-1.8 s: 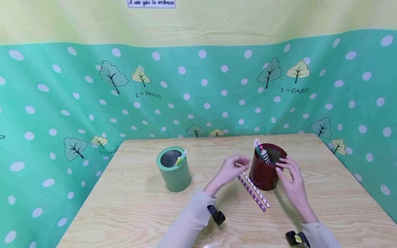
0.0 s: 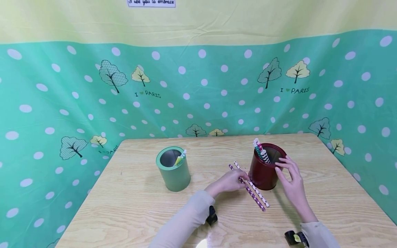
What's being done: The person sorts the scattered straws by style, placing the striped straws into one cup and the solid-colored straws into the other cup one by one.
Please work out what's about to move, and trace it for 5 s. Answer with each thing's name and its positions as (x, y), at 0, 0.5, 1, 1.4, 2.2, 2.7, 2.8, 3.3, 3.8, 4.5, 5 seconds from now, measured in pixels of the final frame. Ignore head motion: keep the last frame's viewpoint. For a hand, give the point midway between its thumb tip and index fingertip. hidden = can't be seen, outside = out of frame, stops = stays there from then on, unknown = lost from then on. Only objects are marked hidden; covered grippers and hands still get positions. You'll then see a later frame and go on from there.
purple straw with white dots: (247, 187) (247, 187) (245, 188) (244, 188) (244, 188) (245, 187) (246, 186) (249, 182) (249, 172) (246, 159) (246, 152)
left hand: (247, 185) (246, 186) (244, 187) (244, 188) (242, 189) (243, 187) (244, 187) (245, 182) (246, 175) (244, 163) (245, 156)

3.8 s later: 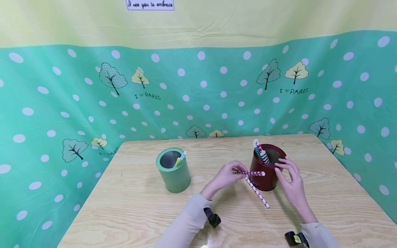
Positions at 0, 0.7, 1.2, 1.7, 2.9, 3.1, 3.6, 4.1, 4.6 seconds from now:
purple straw with white dots: (249, 173) (245, 159) (245, 153) (243, 145) (251, 141) (254, 142) (257, 147) (260, 149) (260, 149)
left hand: (245, 176) (244, 164) (245, 156) (245, 148) (254, 145) (256, 146) (260, 151) (254, 151) (247, 159)

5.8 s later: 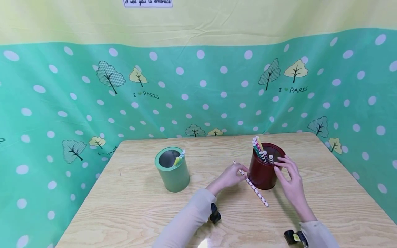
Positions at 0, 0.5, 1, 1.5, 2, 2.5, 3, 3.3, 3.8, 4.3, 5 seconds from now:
white straw with pink pattern: (251, 183) (251, 184) (250, 184) (250, 184) (244, 188) (244, 188) (244, 188) (246, 184) (247, 181) (248, 177) (245, 170)
left hand: (247, 176) (246, 178) (245, 180) (245, 181) (242, 186) (241, 188) (242, 188) (243, 185) (244, 181) (245, 178) (244, 171)

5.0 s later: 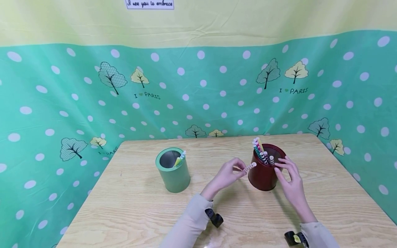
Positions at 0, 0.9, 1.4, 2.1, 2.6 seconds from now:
white straw with pink pattern: (246, 170) (245, 153) (244, 142) (248, 136) hidden
left hand: (245, 172) (244, 158) (244, 146) (250, 139) unknown

